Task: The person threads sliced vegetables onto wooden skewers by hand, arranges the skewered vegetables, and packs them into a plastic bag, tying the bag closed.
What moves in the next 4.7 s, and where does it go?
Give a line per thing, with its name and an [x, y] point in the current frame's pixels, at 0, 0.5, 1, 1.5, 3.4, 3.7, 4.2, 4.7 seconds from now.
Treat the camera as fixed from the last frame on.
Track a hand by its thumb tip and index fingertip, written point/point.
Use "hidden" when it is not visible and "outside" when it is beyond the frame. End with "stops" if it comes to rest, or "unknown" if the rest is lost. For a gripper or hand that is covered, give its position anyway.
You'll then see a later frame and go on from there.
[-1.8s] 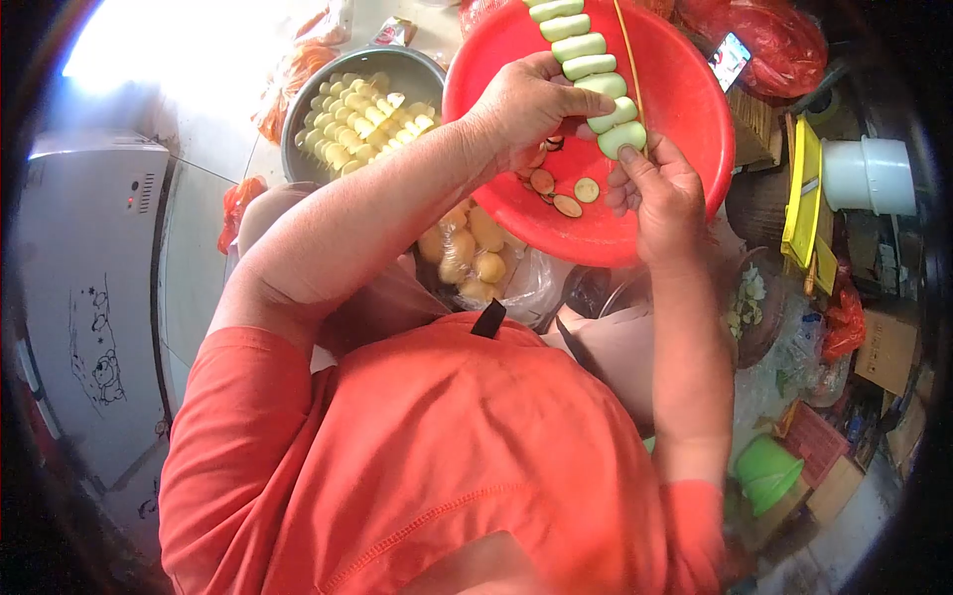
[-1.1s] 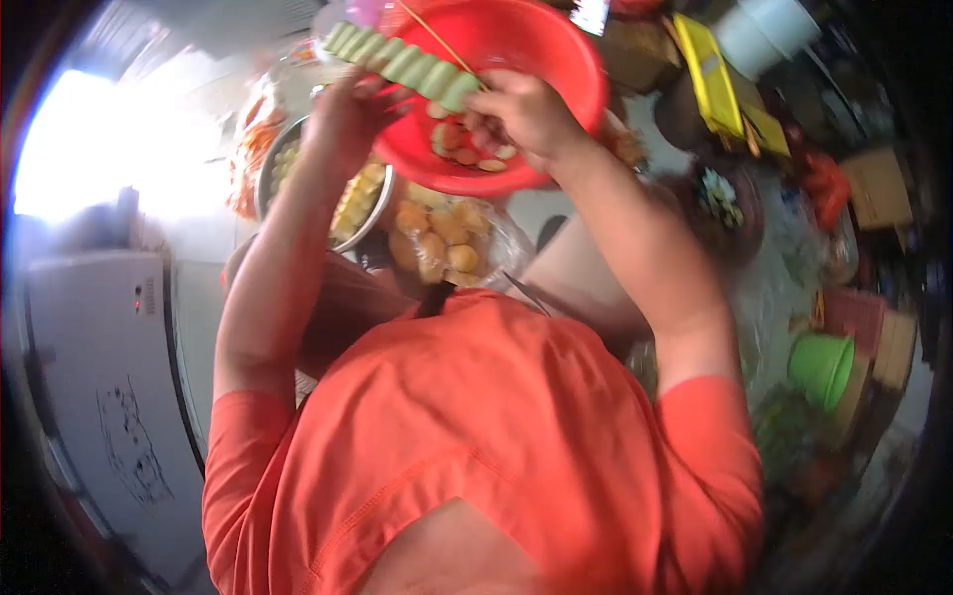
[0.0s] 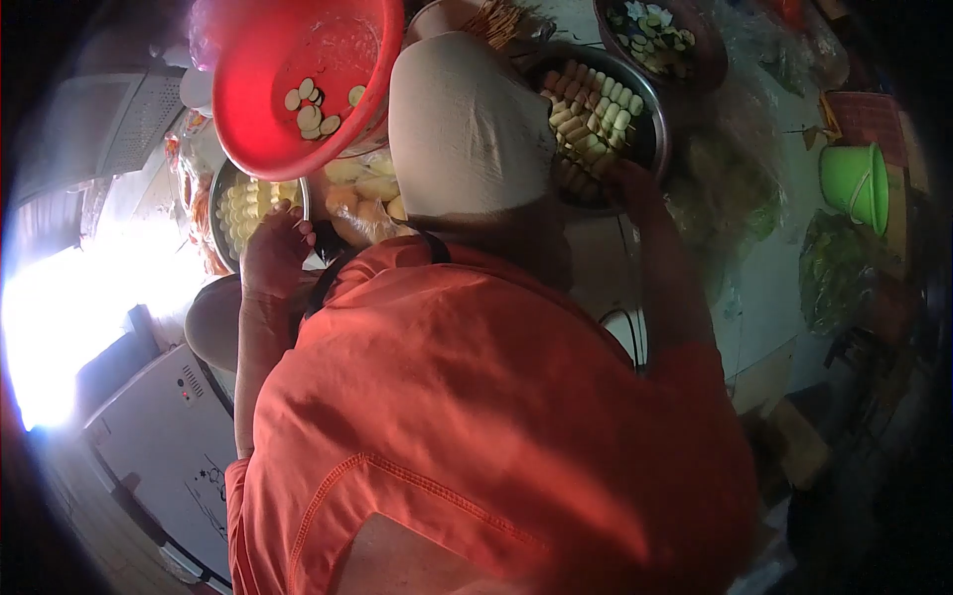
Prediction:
skewer of folded eggplant slices: [573, 134] [601, 107] [601, 107] hidden hidden hidden hidden hidden
dark steel bowl: [593, 128] [589, 129] [587, 133] [592, 110] [410, 102] stops
round eggplant slice: hidden hidden hidden hidden hidden [292, 99] [274, 83] [273, 79]
left hand: [280, 217]/[288, 206] [279, 221]/[287, 212] [303, 219]/[304, 209] [257, 183]/[266, 176] [276, 91]/[273, 87] [306, 128]/[302, 118] [248, 87]/[245, 86] [246, 86]/[243, 84]
right hand: [608, 175]/[606, 171] [632, 139]/[630, 139] [648, 105]/[644, 100] [650, 138]/[649, 110] [263, 46]/[262, 55] [264, 56]/[263, 64] [266, 62]/[268, 70] unknown

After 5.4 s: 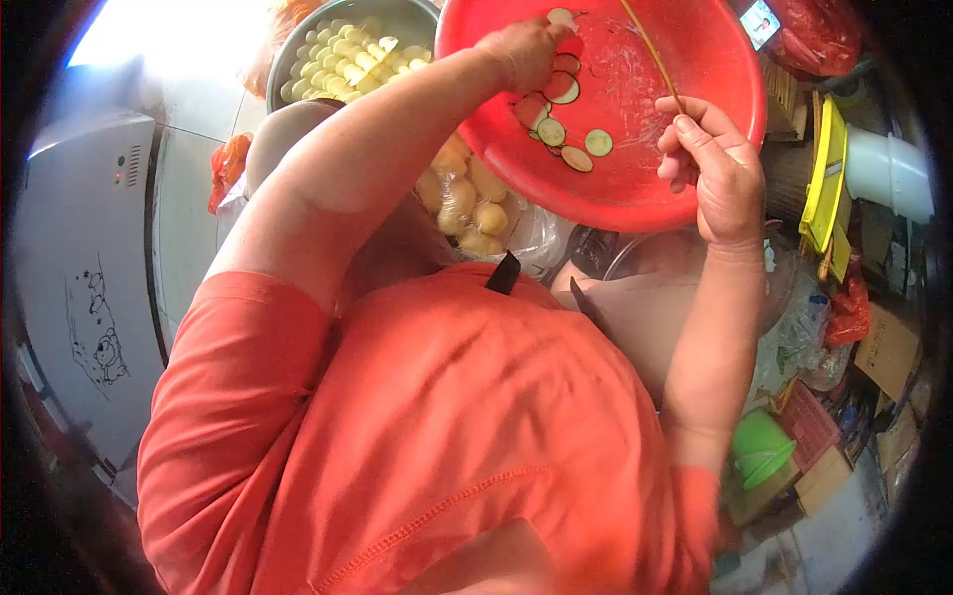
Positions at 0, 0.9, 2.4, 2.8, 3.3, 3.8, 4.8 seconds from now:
bare wooden skewer: [649, 48] [615, 102] hidden hidden hidden hidden hidden
plastic bag of whole eggplants: hidden hidden [247, 261] [249, 267] [262, 268] [264, 268] [276, 254]
left hand: [543, 71]/[558, 45] [548, 98]/[556, 77] [298, 288]/[289, 265] [316, 303]/[311, 275] [312, 319]/[310, 300] [287, 314]/[266, 298] [284, 290]/[282, 278]
right hand: [682, 117]/[662, 106] [659, 147]/[645, 130] [590, 165]/[587, 139] [561, 184]/[557, 166] [569, 183]/[568, 165] [563, 178]/[561, 158] [562, 178]/[561, 156]

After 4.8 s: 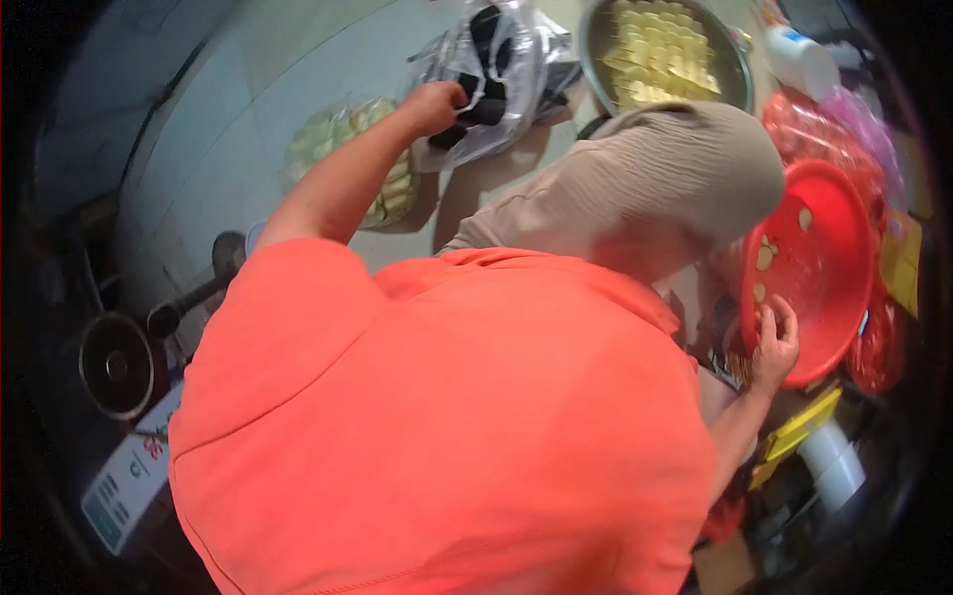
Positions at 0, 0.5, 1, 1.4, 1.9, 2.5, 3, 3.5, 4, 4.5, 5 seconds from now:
left hand: [452, 115]/[458, 104] [505, 69]/[506, 62] [571, 53]/[561, 41] [772, 129]/[756, 92] [764, 112]/[744, 81] [762, 104]/[746, 80] [680, 66]/[661, 40] [657, 71]/[669, 43] [666, 125]/[668, 69] [688, 124]/[686, 57] [670, 114]/[668, 58]
right hand: [769, 309]/[774, 297] [754, 460]/[758, 458] [666, 417]/[671, 428] [679, 391]/[689, 406] [675, 386]/[686, 402] [656, 370]/[672, 381] [658, 396]/[667, 400] [782, 439]/[786, 433] [766, 281]/[774, 255] [776, 288]/[776, 280] [783, 293]/[784, 281]

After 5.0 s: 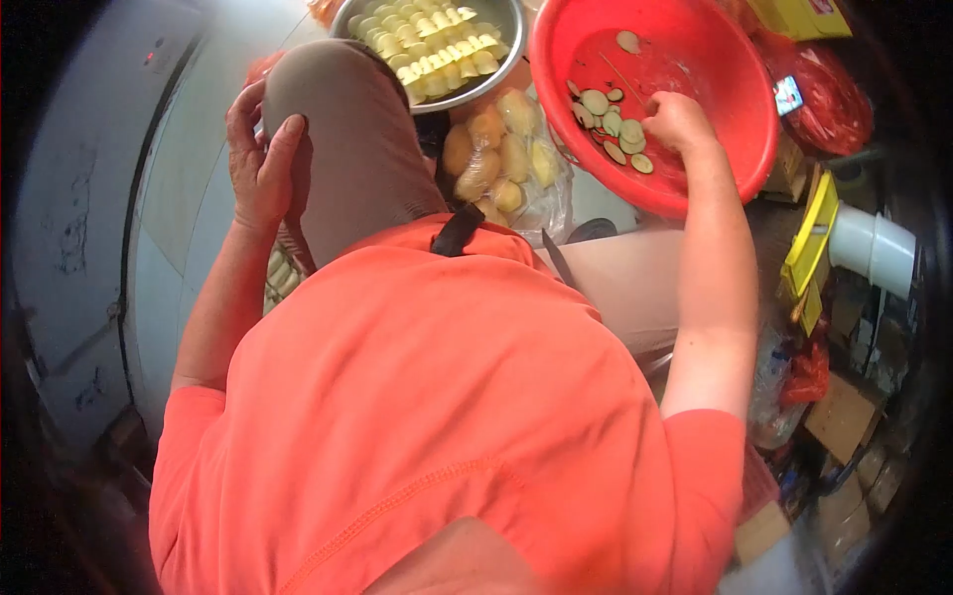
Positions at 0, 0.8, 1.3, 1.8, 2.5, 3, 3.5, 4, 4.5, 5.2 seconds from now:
clear plastic bag of eggplant skewers: [280, 277] [248, 295] [243, 303] [249, 296] [232, 309] [100, 196] outside [776, 114] [739, 123] [714, 103]
left hand: [287, 118]/[268, 84] [234, 308]/[201, 301] [241, 347]/[228, 330] [224, 318]/[217, 311] [144, 330]/[145, 325] unknown
right hand: [653, 123]/[649, 112] [647, 140]/[647, 122] [650, 154]/[648, 136] [654, 154]/[652, 139] [664, 175]/[670, 155] [682, 177]/[687, 155] [733, 180]/[741, 165] [726, 186]/[727, 173] [760, 204]/[764, 190] [796, 139]/[810, 134]

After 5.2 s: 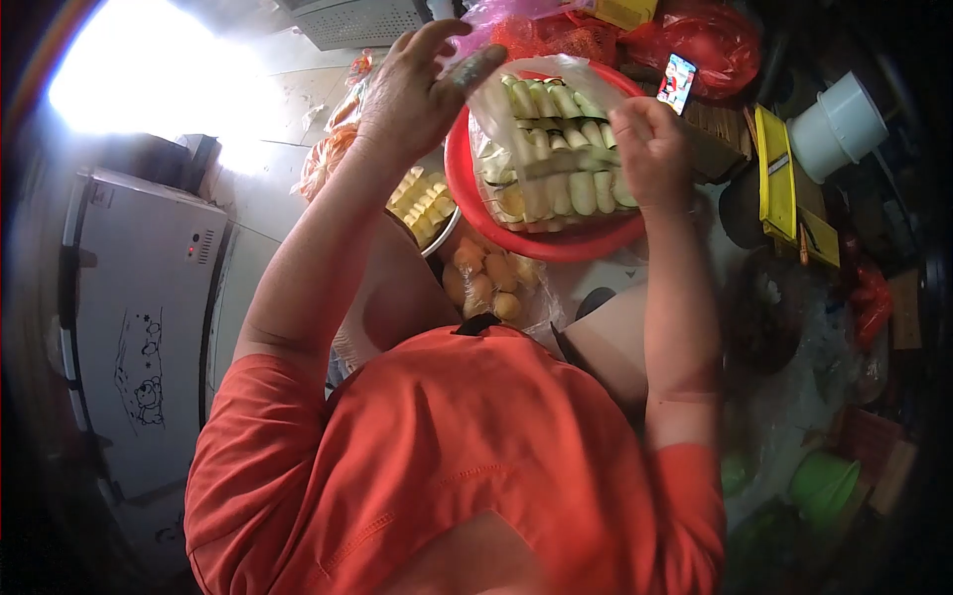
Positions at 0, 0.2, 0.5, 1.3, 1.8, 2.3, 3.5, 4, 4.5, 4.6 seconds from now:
left hand: [487, 56]/[470, 39] [416, 63]/[438, 62] [400, 33]/[416, 15] [421, 61]/[414, 48] [423, 31]/[439, 30] [430, 31]/[456, 16] [331, 182]/[334, 186] [336, 185]/[337, 184] stops
right hand: [611, 121]/[625, 104] [686, 109]/[680, 104] [714, 122]/[707, 109] [721, 160]/[718, 115] [719, 147]/[723, 91] [736, 182]/[733, 148] [690, 342]/[699, 321] [702, 353]/[713, 340] [679, 344]/[695, 325] [682, 341]/[703, 320]

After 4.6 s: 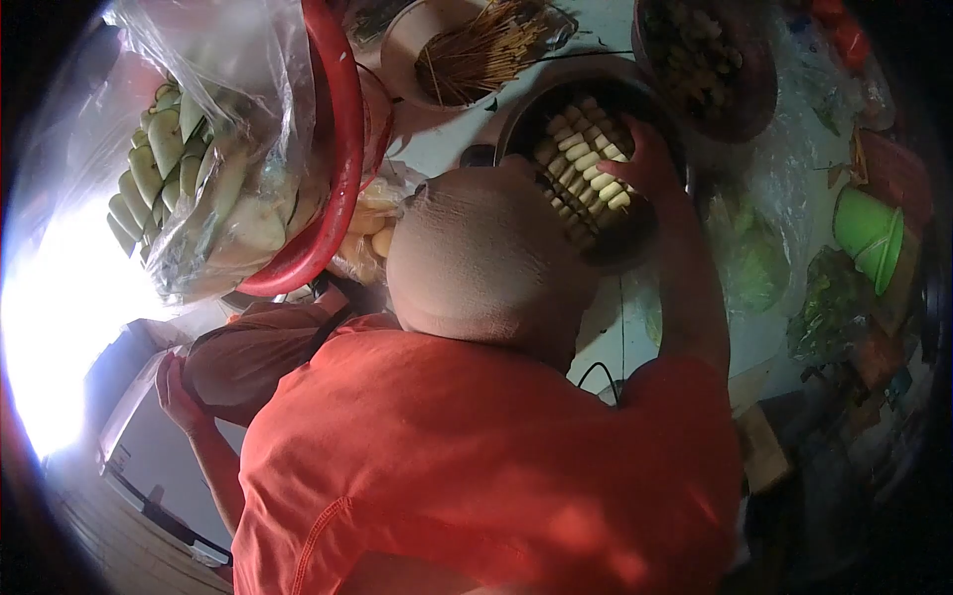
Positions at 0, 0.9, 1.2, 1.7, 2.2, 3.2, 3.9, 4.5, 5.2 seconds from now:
clear plastic bag of eggplant skewers: [217, 164] [217, 164] [217, 164] [217, 164] [217, 164] [201, 185] [189, 180] stops
bunch of eggplant skewers: [585, 167] [579, 182] [585, 181] [613, 169] [638, 201] [86, 225] [114, 167] [113, 161] [122, 160]
left hand: [170, 366]/[168, 354] [175, 361]/[169, 348] [171, 356]/[168, 344] [172, 352]/[168, 341] [93, 352]/[89, 330] [46, 276]/[41, 249] [47, 273]/[41, 258] stops
right hand: [606, 162]/[622, 116] [581, 190]/[580, 149] [592, 187]/[589, 151] [620, 186]/[639, 141] [632, 208]/[657, 171] [91, 209]/[93, 183] [113, 155]/[129, 147] [109, 138]/[121, 125] [131, 142]/[121, 127]

